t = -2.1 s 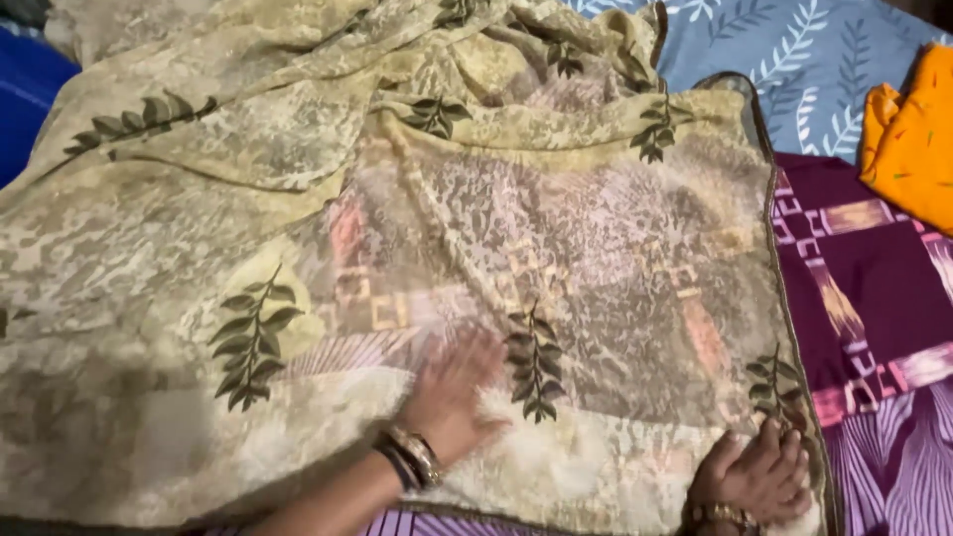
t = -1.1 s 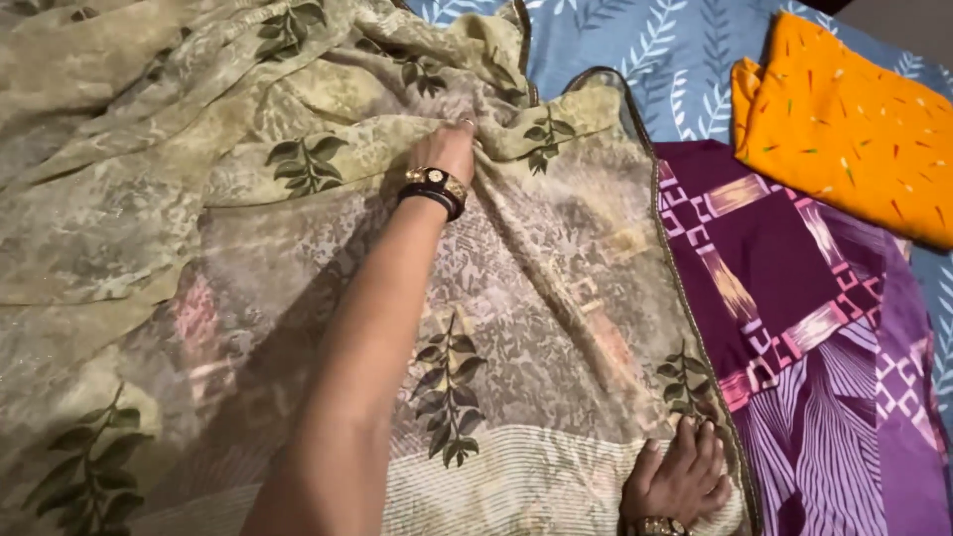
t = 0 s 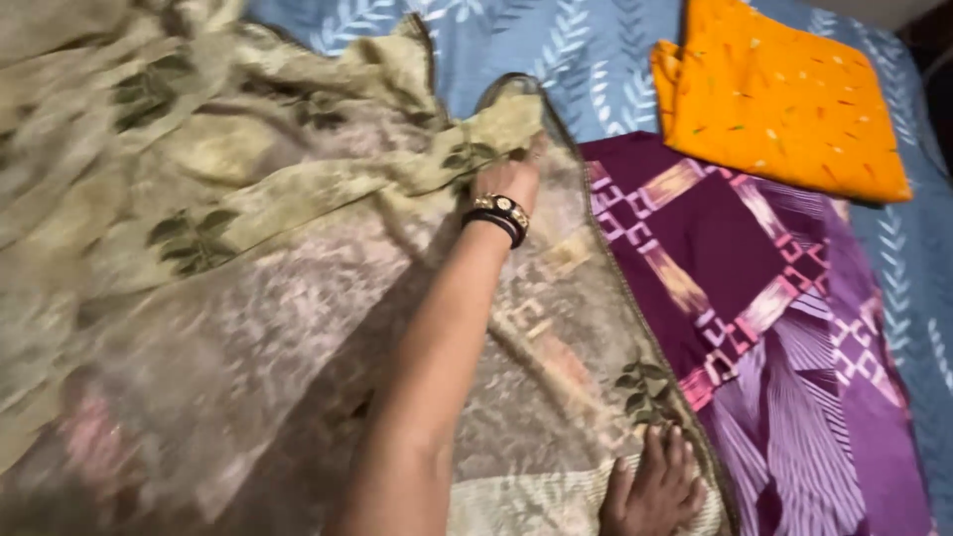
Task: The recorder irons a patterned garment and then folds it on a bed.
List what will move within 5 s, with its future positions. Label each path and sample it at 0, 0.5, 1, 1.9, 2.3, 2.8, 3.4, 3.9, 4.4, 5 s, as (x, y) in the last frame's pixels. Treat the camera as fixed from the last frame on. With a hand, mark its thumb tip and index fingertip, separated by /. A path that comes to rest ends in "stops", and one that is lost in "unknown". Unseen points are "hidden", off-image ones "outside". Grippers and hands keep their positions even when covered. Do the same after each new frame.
beige leaf-patterned saree: (298, 283) (311, 302) (248, 384) stops
left hand: (523, 173)/(524, 169) (576, 287)/(572, 222) outside outside outside outside outside outside outside outside
right hand: (620, 459)/(657, 430) (611, 480)/(648, 446) (609, 466)/(655, 431) outside outside outside outside outside outside outside

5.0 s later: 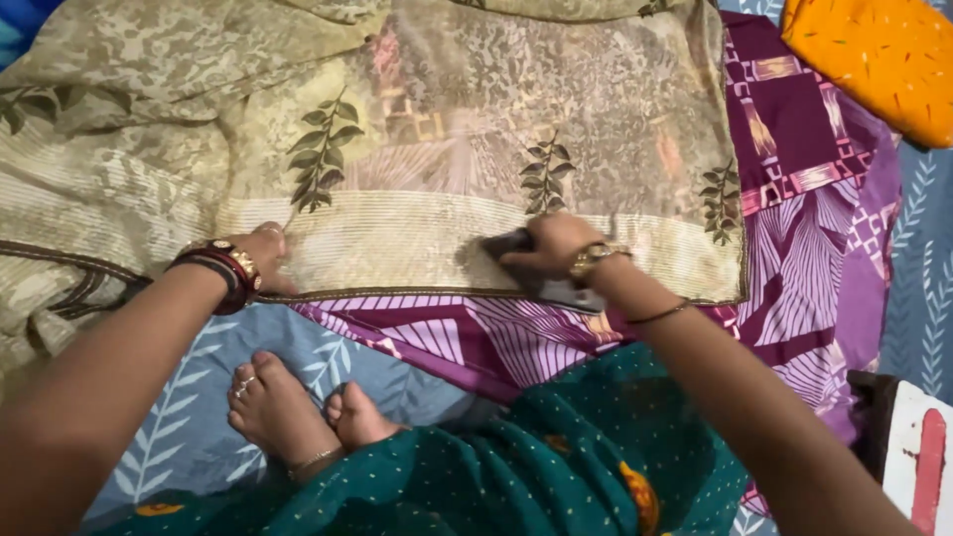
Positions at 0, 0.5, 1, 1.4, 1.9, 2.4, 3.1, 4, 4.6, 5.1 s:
dark metal clothes iron: (543, 268) (713, 276) (714, 218) (698, 106) (709, 194) (693, 224) (624, 78) (596, 114) (580, 139) (550, 227)
left hand: (293, 293)/(276, 251) (329, 241)/(319, 237) (638, 279)/(654, 267) (625, 281)/(642, 267) (617, 301)/(623, 281) (552, 194)/(548, 161) (554, 191)/(550, 154) (481, 166)/(473, 127) (482, 181)/(477, 138) (473, 196)/(462, 155)
right hand: (509, 263)/(528, 235) (686, 259)/(708, 237) (705, 175)/(732, 183) (699, 62)/(723, 75) (706, 145)/(732, 146) (678, 197)/(699, 162) (626, 49)/(636, 13) (595, 71)/(609, 41) (585, 84)/(599, 62) (541, 179)/(560, 152)

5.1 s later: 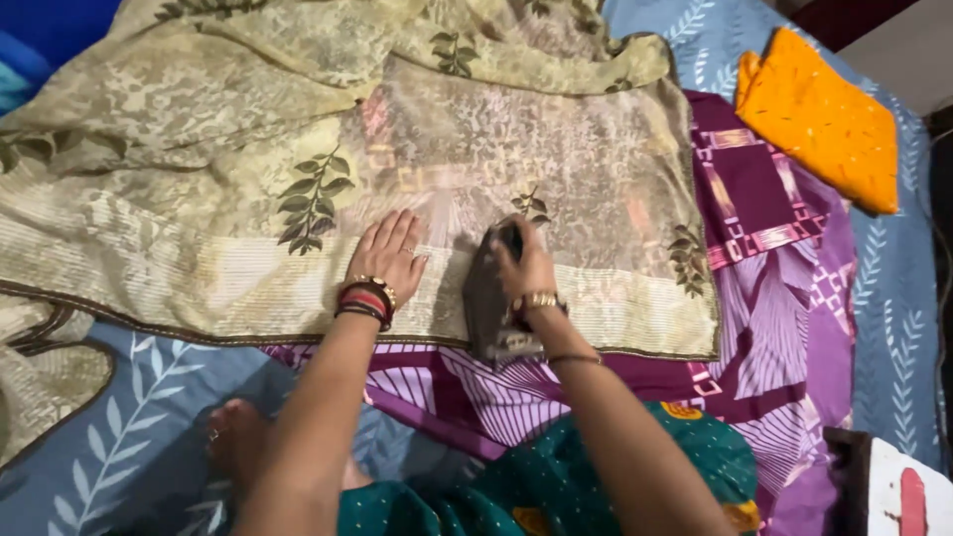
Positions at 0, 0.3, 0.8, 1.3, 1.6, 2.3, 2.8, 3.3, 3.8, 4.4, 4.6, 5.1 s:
dark metal clothes iron: (500, 295) (490, 170) (473, 162) (465, 233) (452, 191) (458, 209) (454, 245) (448, 111) (459, 208) (437, 197) (439, 102) (433, 133)
left hand: (423, 258)/(413, 215) (416, 296)/(418, 261) (233, 427)/(231, 425) (217, 347)/(204, 342) (217, 354)/(209, 352) (221, 363)/(207, 351) (320, 364)/(317, 352) (381, 176)/(371, 140) (362, 171)/(345, 127) (350, 226)/(363, 192) (355, 234)/(369, 210) (359, 241)/(362, 215)
right hand: (494, 242)/(513, 215) (497, 111)/(515, 90) (472, 97)/(485, 72) (452, 171)/(465, 143) (449, 129)/(462, 103) (452, 149)/(467, 121) (446, 178)/(463, 149) (448, 44)/(464, 21) (463, 142)/(477, 116) (433, 143)/(452, 115) (435, 38)/(447, 23) (429, 68)/(443, 35)

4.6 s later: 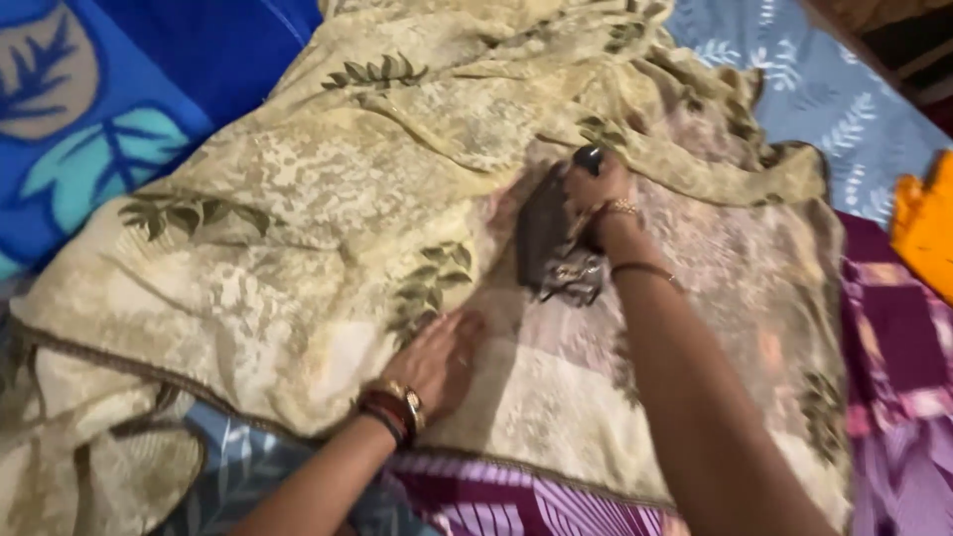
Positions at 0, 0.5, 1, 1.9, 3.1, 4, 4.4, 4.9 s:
dark metal clothes iron: (560, 231) (547, 261) (511, 436) (530, 259) (597, 192) (632, 442) (657, 257) (662, 384)
left hand: (447, 361)/(465, 334) (452, 376)/(460, 344) (433, 355)/(437, 317) (420, 335)/(425, 299) (432, 335)/(431, 292) (571, 396)/(574, 355) (585, 356)/(575, 307) (569, 370)/(567, 319)
right hand: (571, 171)/(585, 156) (557, 198)/(578, 167) (512, 372)/(532, 339) (565, 170)/(574, 166) (616, 142)/(631, 123) (649, 385)/(675, 367) (674, 195)/(700, 177) (670, 330)/(701, 297)

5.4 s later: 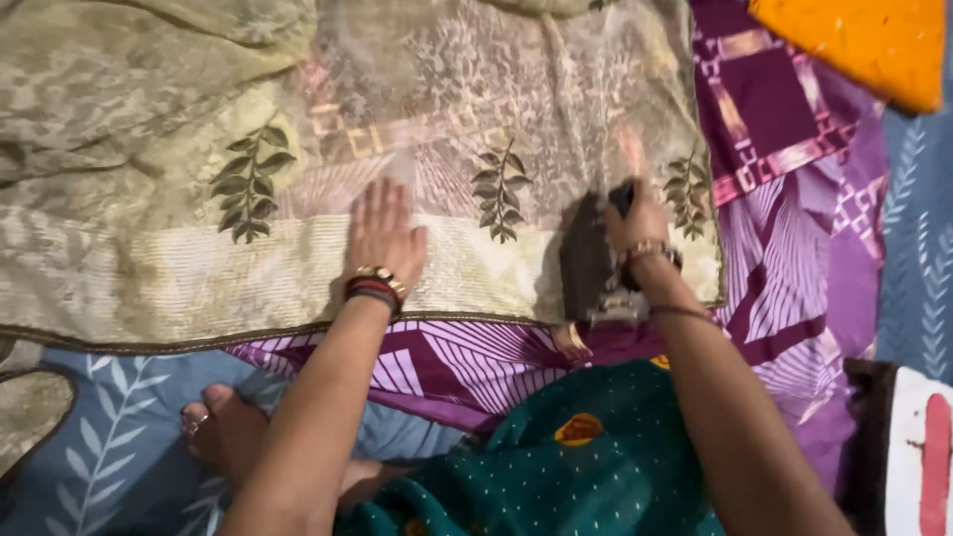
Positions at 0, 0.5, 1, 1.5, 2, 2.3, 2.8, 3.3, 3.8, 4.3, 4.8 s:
dark metal clothes iron: (600, 258) (545, 100) (580, 195) (646, 285) (622, 92) (628, 117) (700, 324) (735, 332) (903, 439) (885, 478) (857, 473)
left hand: (427, 227)/(408, 183) (491, 188)/(486, 158) (499, 205)/(495, 161) (523, 211)/(519, 172) (557, 217)/(559, 183) (550, 223)/(547, 208) (564, 238)/(562, 196) (540, 255)/(536, 211) (517, 252)/(518, 205) (625, 254)/(619, 240) (478, 301)/(505, 275)
right hand: (607, 206)/(631, 180) (549, 41)/(563, 19) (572, 141)/(591, 109) (653, 237)/(675, 209) (632, 35)/(653, 17) (631, 62)/(654, 33) (716, 275)/(743, 254) (774, 291)/(807, 283) (952, 382)/outside (934, 430)/(946, 450) (707, 280)/(742, 249)

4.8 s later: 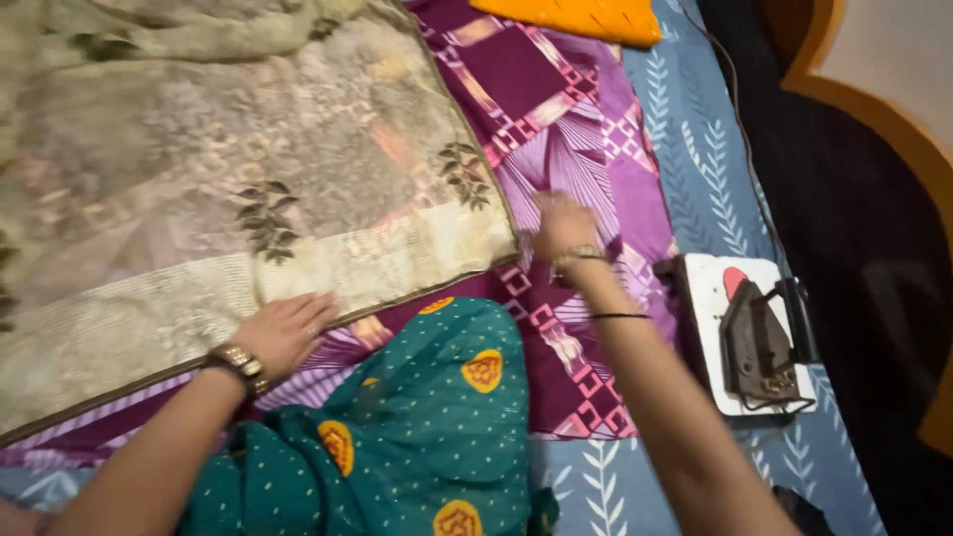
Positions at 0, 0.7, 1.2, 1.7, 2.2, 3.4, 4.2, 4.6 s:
beige leaf-patterned saree: (223, 179) outside outside outside (73, 216) (122, 138) (126, 209) (126, 209)
left hand: (315, 337)/(332, 303) outside outside outside outside outside (24, 272)/outside (237, 403)/(249, 380)
right hand: (524, 233)/(538, 196) (49, 415)/(54, 369) (89, 323)/(86, 313) (600, 138)/(610, 135) (526, 277)/(518, 270) (338, 13)/(343, 3) (433, 187)/(441, 151) (465, 286)/(461, 243)

